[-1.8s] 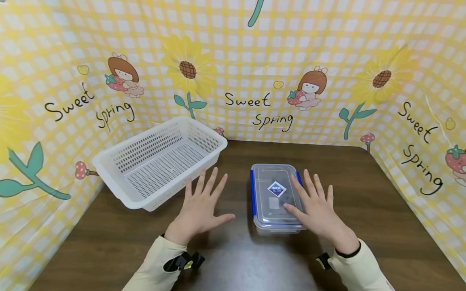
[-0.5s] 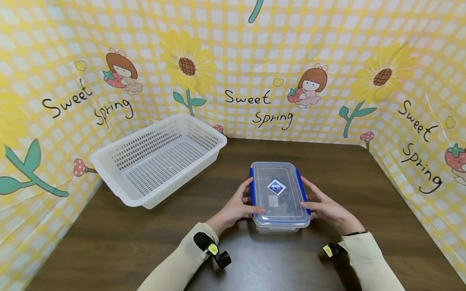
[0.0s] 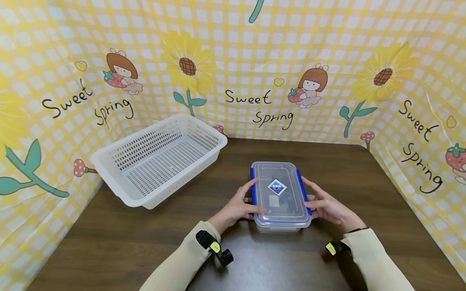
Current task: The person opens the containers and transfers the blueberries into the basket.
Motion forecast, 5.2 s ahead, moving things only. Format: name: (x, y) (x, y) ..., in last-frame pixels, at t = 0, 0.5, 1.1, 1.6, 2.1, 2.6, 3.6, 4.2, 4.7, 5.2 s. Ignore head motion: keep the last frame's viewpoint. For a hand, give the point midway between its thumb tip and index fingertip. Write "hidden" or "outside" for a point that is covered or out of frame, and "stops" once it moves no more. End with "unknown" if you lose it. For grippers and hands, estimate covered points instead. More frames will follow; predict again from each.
right hand: (294, 189) (295, 190) (297, 193) (295, 196) (298, 199) (297, 190) (293, 194) stops

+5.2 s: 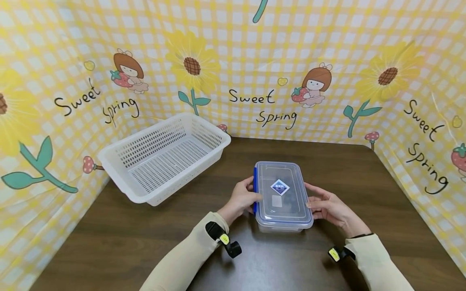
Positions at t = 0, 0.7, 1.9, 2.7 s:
left hand: (251, 187) (244, 191) (240, 189) (250, 198)
right hand: (294, 193) (296, 192) (297, 195) (300, 202)

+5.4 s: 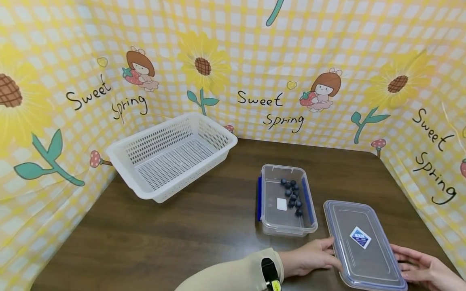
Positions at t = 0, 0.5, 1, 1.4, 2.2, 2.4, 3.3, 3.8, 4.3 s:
clear plastic lid with blue diamond label: (362, 242) (356, 244) (355, 244) stops
left hand: (333, 250) (336, 253) (334, 254) (320, 234) (275, 172) (280, 178) (282, 190) stops

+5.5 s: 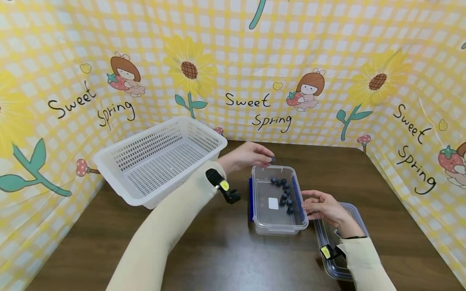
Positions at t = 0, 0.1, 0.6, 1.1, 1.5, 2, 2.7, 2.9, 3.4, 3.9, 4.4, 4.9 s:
blueberry: (273, 159) (265, 154) (206, 133) (170, 141) (163, 151) (195, 146) stops
left hand: (263, 158) (255, 153) (198, 131) (165, 139) (159, 148) (160, 143) (211, 135) (229, 141) (262, 168) (278, 194) (278, 201) (278, 203)

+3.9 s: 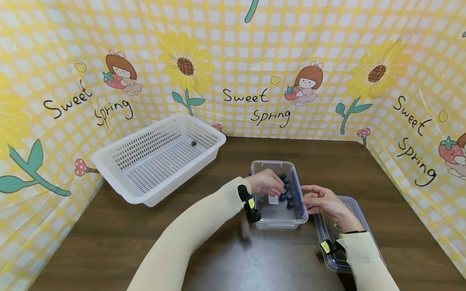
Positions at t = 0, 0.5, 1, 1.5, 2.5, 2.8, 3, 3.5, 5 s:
blueberry: hidden hidden (283, 200) (285, 197) (232, 142) (198, 137) (179, 141) (167, 147) (183, 161)
left hand: (277, 190) (277, 196) (278, 198) (281, 194) (224, 140) (191, 135) (174, 138) (163, 145) (247, 149)

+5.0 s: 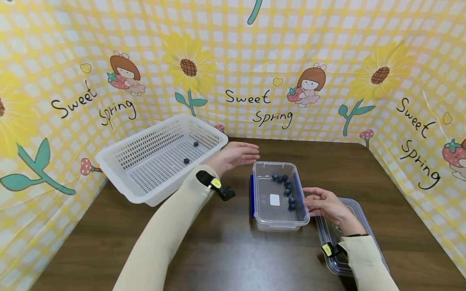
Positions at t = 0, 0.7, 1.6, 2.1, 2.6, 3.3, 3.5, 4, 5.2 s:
blueberry: (291, 207) (291, 207) (293, 209) (294, 209) (290, 198) (258, 156) (243, 145) (199, 134) (200, 147)
left hand: (249, 149) (281, 188) (285, 205) (288, 208) (283, 195) (250, 154) (234, 144) (191, 133) (187, 135)

